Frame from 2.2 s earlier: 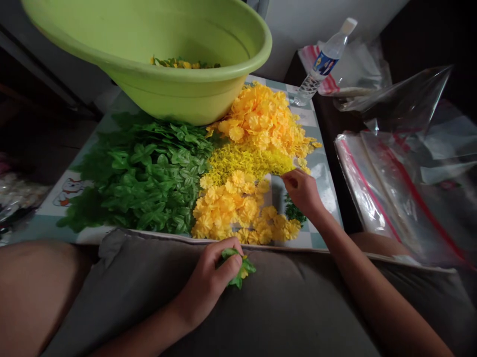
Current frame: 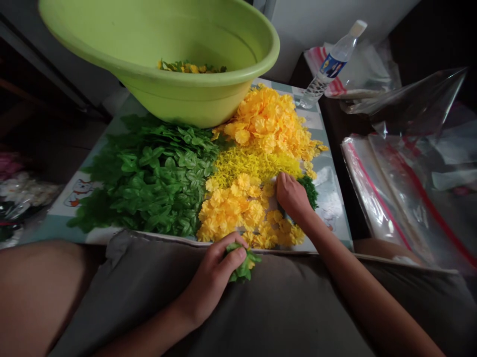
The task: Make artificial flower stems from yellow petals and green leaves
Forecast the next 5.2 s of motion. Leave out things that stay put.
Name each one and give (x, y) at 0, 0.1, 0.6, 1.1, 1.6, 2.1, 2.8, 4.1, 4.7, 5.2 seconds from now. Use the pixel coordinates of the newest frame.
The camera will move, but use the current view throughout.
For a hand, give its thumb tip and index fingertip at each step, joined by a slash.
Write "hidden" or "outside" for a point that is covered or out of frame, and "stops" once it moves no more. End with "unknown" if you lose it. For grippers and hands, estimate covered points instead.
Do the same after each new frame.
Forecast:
artificial flower stem with leaves and petals: (244, 263) (242, 258) (228, 248) (238, 256) (246, 248) (252, 240) (256, 245) (258, 245) (256, 244) (252, 256)
small thin plastic tube: hidden hidden (274, 194) hidden hidden hidden (273, 221) (275, 220) hidden hidden
left hand: (245, 248)/(246, 256) (242, 245)/(244, 244) (223, 221)/(237, 223) (230, 223)/(249, 244) (250, 272)/(255, 237) (251, 249)/(259, 262) (252, 250)/(245, 263) (251, 256)/(249, 254) (251, 255)/(247, 253) (253, 245)/(257, 239)
right hand: (281, 184)/(275, 185) (281, 186)/(274, 185) (282, 198)/(271, 199) (262, 212)/(264, 218) (263, 221)/(264, 229) (264, 221)/(266, 227) (273, 208)/(281, 220) (276, 203)/(283, 215) (267, 214)/(274, 223) (258, 232)/(268, 237)

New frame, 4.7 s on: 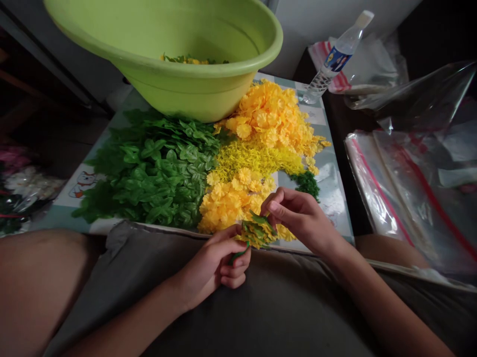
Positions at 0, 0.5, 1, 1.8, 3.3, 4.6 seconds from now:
artificial flower stem with leaves and petals: (255, 235) (250, 246) (242, 262) (231, 263) outside hidden
left hand: (249, 245)/(246, 244) (251, 234)/(256, 231) (253, 227)/(252, 229) (239, 227)/(244, 239) outside unknown
right hand: (266, 205)/(273, 214) (256, 221)/(266, 227) (248, 232)/(257, 238) (252, 182)/(250, 181) unknown

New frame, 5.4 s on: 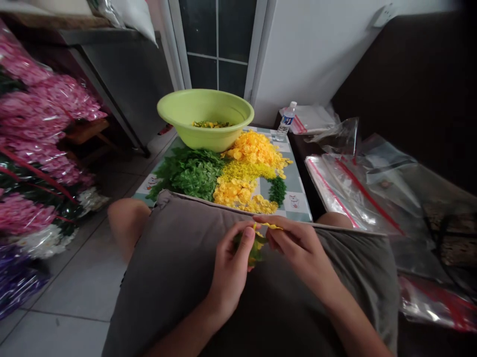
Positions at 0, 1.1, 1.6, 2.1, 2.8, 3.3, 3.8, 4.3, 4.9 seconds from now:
artificial flower stem with leaves and petals: (252, 249) (255, 251) (259, 277) (266, 291) (262, 256) (258, 253) (255, 249) stops
yellow fabric petal: (267, 226) (290, 215) (283, 252) (294, 264) (276, 232) (272, 230) (267, 228) (273, 227) (273, 227)
left hand: (251, 225)/(256, 227) (254, 228)/(258, 232) (266, 255)/(272, 264) (275, 266)/(280, 281) (271, 237)/(271, 251) (266, 235)/(265, 247) (264, 231)/(264, 242) stops
right hand: (269, 228)/(252, 221) (287, 217)/(290, 218) (280, 249)/(277, 246) (294, 258)/(299, 256) (275, 228)/(274, 230) (271, 230)/(271, 230) (270, 223)/(266, 227) (274, 225)/(274, 226) (271, 227)/(274, 230)

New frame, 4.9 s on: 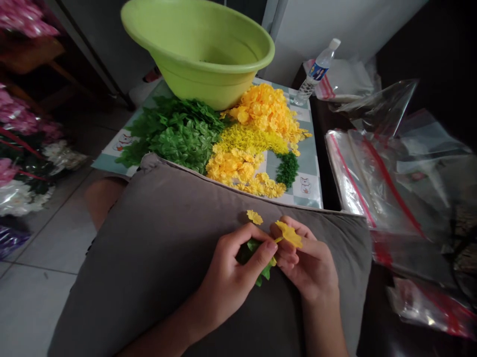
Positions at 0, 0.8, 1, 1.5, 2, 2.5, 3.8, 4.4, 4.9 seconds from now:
artificial flower stem with leaves and petals: (261, 264) (263, 264) (265, 266) (257, 265) (270, 273) (246, 257) (250, 251) (251, 254) (244, 248)
yellow fabric petal: (288, 235) (287, 238) (285, 241) (268, 255) (278, 272) (248, 246) (257, 241) hidden hidden
yellow fabric petal: (255, 217) (255, 217) (255, 217) (255, 217) (255, 217) (251, 213) (283, 220) (262, 231) (253, 235)
left hand: (276, 241)/(275, 254) (280, 243)/(281, 255) (281, 245)/(281, 258) (263, 254)/(264, 241) (269, 262)/(285, 268) (239, 231)/(248, 242) (255, 231)/(258, 241) (255, 233)/(255, 234) (240, 243)/(241, 218)
right hand: (287, 234)/(290, 239) (287, 233)/(286, 236) (288, 235)/(284, 238) (273, 256)/(269, 248) (291, 199)/(285, 192) (248, 215)/(251, 214) (287, 228)/(286, 223) (272, 244)/(263, 239) (268, 258)/(252, 260)

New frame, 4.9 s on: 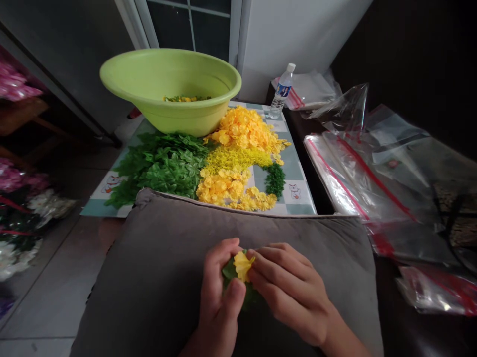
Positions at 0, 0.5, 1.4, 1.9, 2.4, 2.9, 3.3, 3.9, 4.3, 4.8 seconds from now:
artificial flower stem with leaves and petals: (240, 277) (242, 278) (238, 273) (234, 271) (231, 273) (233, 273) (236, 275) (239, 281) (242, 283) (216, 298)
yellow fabric petal: (243, 265) (244, 265) (231, 260) (220, 259) (214, 262) (219, 264) (226, 271) (234, 278) (238, 281) (199, 309)
green fabric leaf: hidden hidden hidden hidden hidden hidden hidden hidden (212, 161) (212, 186)
left hand: (235, 273)/(233, 246) (233, 252)/(239, 264) (229, 249)/(237, 261) (225, 246)/(236, 257) (222, 246)/(234, 262) (224, 245)/(234, 259) (228, 247)/(235, 262) (232, 251)/(240, 264) (234, 254)/(241, 266) (199, 275)/(213, 272)
right hand: (262, 284)/(249, 289) (268, 188)/(263, 189) (256, 184)/(259, 179) (194, 175)/(194, 168) (188, 181)/(188, 174) (191, 167)/(194, 163) (197, 160)/(198, 159) (205, 158)/(204, 157) (210, 154)/(208, 154) (212, 185)/(214, 164)

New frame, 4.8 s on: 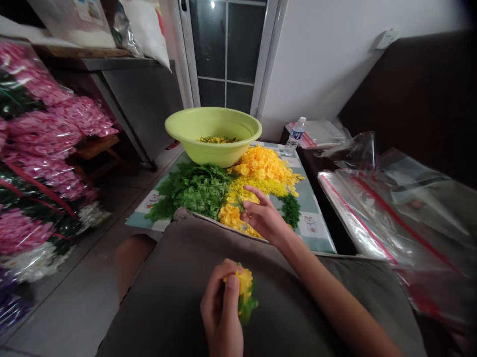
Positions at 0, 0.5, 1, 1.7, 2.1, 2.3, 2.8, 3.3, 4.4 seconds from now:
artificial flower stem with leaves and petals: (245, 297) (244, 296) (246, 295) (244, 291) (245, 283) (252, 290) (251, 289) (252, 284) (245, 281)
green fabric leaf: (242, 205) (254, 269) (250, 276) (252, 278) (251, 275) (248, 270) (250, 272) (252, 266) (245, 274)
left hand: (234, 272)/(241, 277) (241, 275)/(248, 282) (248, 278)/(256, 280) (252, 279)/(256, 290) (249, 266)/(256, 282) (250, 273)/(254, 281) (250, 268)/(254, 280) (251, 268)/(256, 282) (246, 277)/(247, 264)
right hand: (243, 204)/(244, 189) (260, 266)/(262, 257) (255, 275)/(251, 268) (254, 276)/(251, 277) (252, 272)/(249, 275) (253, 271)/(252, 269) (253, 274)/(251, 269) (256, 270)/(252, 262) (264, 258)/(256, 243)

